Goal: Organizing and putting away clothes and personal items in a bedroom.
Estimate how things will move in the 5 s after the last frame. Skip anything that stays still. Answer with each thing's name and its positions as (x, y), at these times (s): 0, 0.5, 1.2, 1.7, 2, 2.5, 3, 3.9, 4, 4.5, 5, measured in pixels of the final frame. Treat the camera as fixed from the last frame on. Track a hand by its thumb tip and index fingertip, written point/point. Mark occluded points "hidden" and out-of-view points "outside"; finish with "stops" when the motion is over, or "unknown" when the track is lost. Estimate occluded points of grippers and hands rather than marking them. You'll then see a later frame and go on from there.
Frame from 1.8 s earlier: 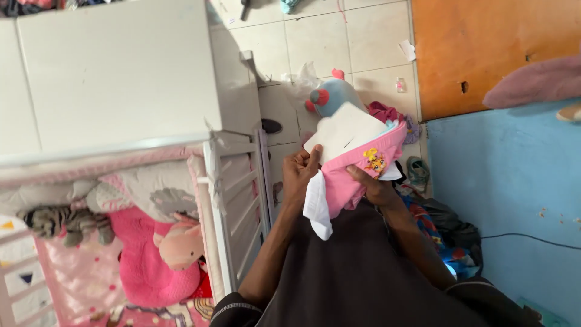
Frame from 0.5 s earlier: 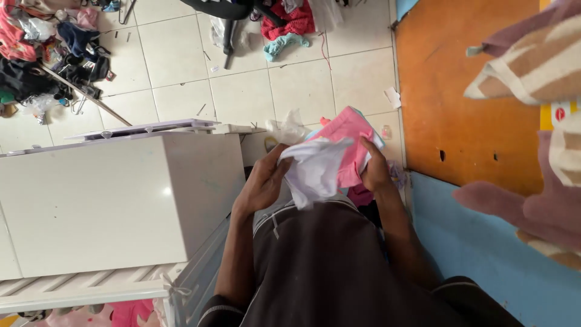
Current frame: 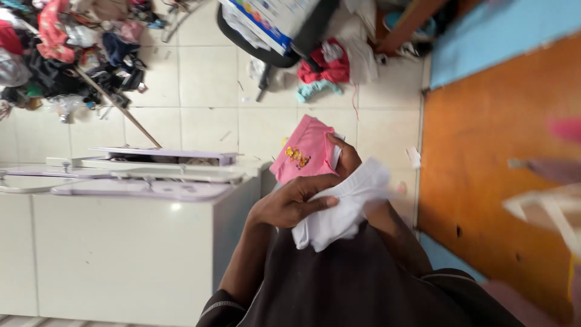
stack of folded pink and blue underwear: (305, 153) (278, 40) (252, 34) (82, 10) (8, 40) outside outside outside outside outside outside
white underwear: (343, 207) (201, 103) outside (53, 95) (20, 39) outside outside outside outside outside outside
white dresser drawer: (27, 184) (27, 184) (27, 184) (27, 184) (27, 184) (27, 184) (27, 184) (27, 184) (27, 184) (27, 184) (27, 137)
left hand: (334, 200)/(345, 186) (190, 99)/(179, 91) outside (46, 91)/(18, 107) outside outside outside outside outside outside/(2, 120) outside
right hand: (330, 134)/(313, 138) (295, 49)/(287, 43) (227, 1)/(218, 9) outside/(75, 3) (22, 19)/(29, 40) outside outside outside outside outside/(6, 162) (20, 135)/(35, 130)

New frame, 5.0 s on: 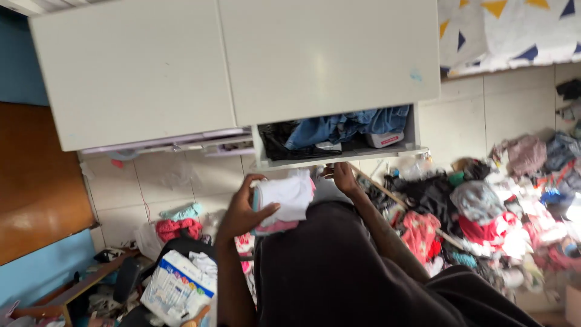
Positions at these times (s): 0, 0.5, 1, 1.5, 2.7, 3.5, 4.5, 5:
stack of folded pink and blue underwear: (281, 216) (322, 161) (317, 136) hidden hidden hidden hidden hidden
white underwear: (285, 196) (306, 149) (290, 139) hidden hidden hidden hidden hidden
white dresser drawer: (338, 156) (344, 185) (340, 172) (331, 130) (337, 102) (337, 102) hidden hidden
left hand: (278, 206)/(267, 180) (302, 156)/(291, 139) (328, 160)/(319, 136) (324, 169)/(318, 159) (149, 266)/(150, 258) (41, 237)/(53, 227) outside outside
right hand: (339, 158)/(329, 165) (343, 195)/(342, 200) (339, 185)/(338, 184) (336, 146)/(333, 135) (157, 249)/(149, 242) (42, 232)/(39, 233) outside outside

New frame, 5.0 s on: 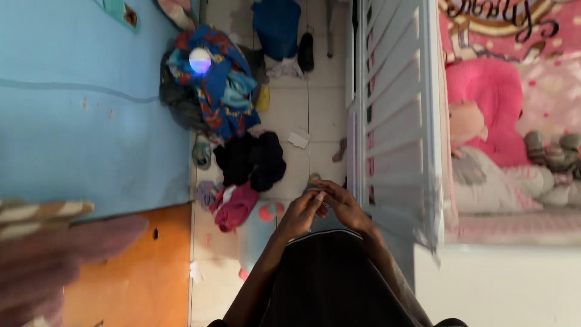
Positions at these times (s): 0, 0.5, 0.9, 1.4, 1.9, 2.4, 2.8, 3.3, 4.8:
left hand: (319, 195)/(326, 197) (301, 73)/(307, 83) outside outside outside outside outside outside outside
right hand: (323, 192)/(313, 182) (321, 63)/(312, 61) outside outside outside outside outside outside outside

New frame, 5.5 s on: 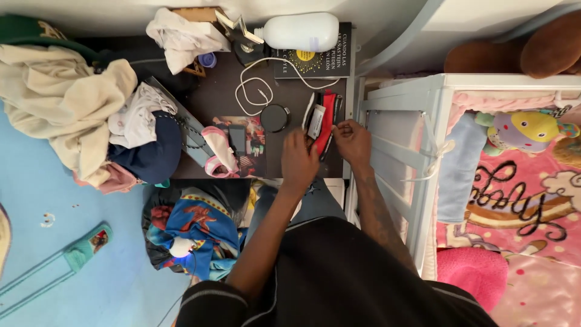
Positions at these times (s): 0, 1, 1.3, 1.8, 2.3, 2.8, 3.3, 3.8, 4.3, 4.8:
white and red studded wallet: (324, 123) (324, 124) (321, 128) (309, 120) (309, 120) (309, 120) (309, 120) (309, 120) (309, 120) (311, 126)
black jar: (274, 118) (274, 118) (274, 118) (282, 118) (291, 151) (290, 152) (300, 157) (309, 171) (344, 142) (338, 107)
left hand: (315, 146)/(306, 126) (315, 155)/(311, 168) (316, 98)/(320, 109) (289, 130)/(280, 104) (283, 158)/(269, 131) (270, 160)/(269, 134) (281, 154)/(273, 139) (311, 194)/(300, 146) (350, 161)/(342, 117) (336, 156)/(298, 126)
right hand: (332, 127)/(338, 127) (317, 158)/(337, 128) (320, 156)/(331, 130) (332, 126)/(335, 114) (304, 134)/(291, 132) (297, 156)/(298, 133) (309, 167)/(304, 137) (321, 145)/(303, 158) (342, 163)/(345, 120) (326, 124)/(346, 90)

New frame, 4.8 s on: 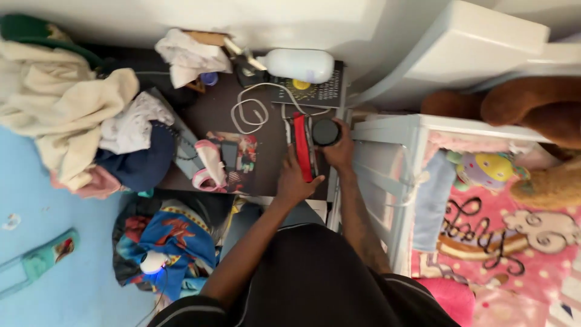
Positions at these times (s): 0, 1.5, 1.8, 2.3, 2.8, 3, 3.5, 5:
white lotion bottle: (298, 65) (267, 169) (251, 218) (242, 227) stops
white charging cable: (251, 112) (251, 112) (251, 112) (251, 112) (252, 112) (249, 124) (212, 196) (218, 326)
left hand: (322, 177)/(289, 146) (189, 187)/(199, 179) (223, 217)/(223, 214) (262, 273)/(256, 266) (255, 236)/(249, 228) (256, 223)/(251, 218) (202, 215)/(190, 188) outside
right hand: (314, 147)/(335, 118) (256, 200)/(249, 165) (262, 246)/(237, 221) (250, 221)/(244, 210) (253, 153)/(240, 132) (255, 143)/(249, 134) (194, 240)/(184, 233) outside

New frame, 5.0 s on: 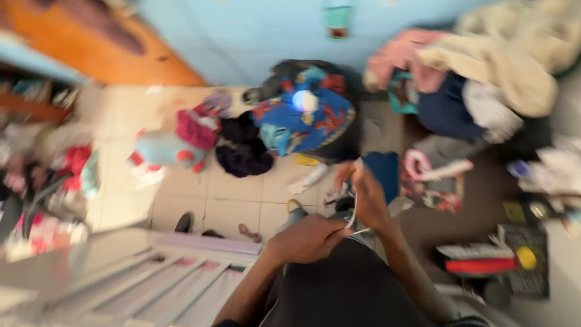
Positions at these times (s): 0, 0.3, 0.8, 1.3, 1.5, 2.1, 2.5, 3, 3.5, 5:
white charging cable: (354, 204) (315, 168) (238, 187) (279, 195) (276, 184) (275, 216) (238, 223) (141, 231) (73, 216) outside
left hand: (339, 233)/(335, 231) (277, 212)/(279, 206) (253, 243)/(256, 234) (236, 210)/(233, 200) (213, 202)/(174, 196) (263, 231)/(250, 214) (214, 236)/(195, 222) (82, 259)/(81, 254) outside outside
right hand: (361, 171)/(341, 173) (302, 186)/(294, 187) (243, 183)/(243, 189) (274, 186)/(269, 201) (277, 185)/(281, 202) (275, 218)/(279, 229) (225, 212)/(233, 222) (134, 217)/(134, 227) (36, 208)/(44, 217) outside

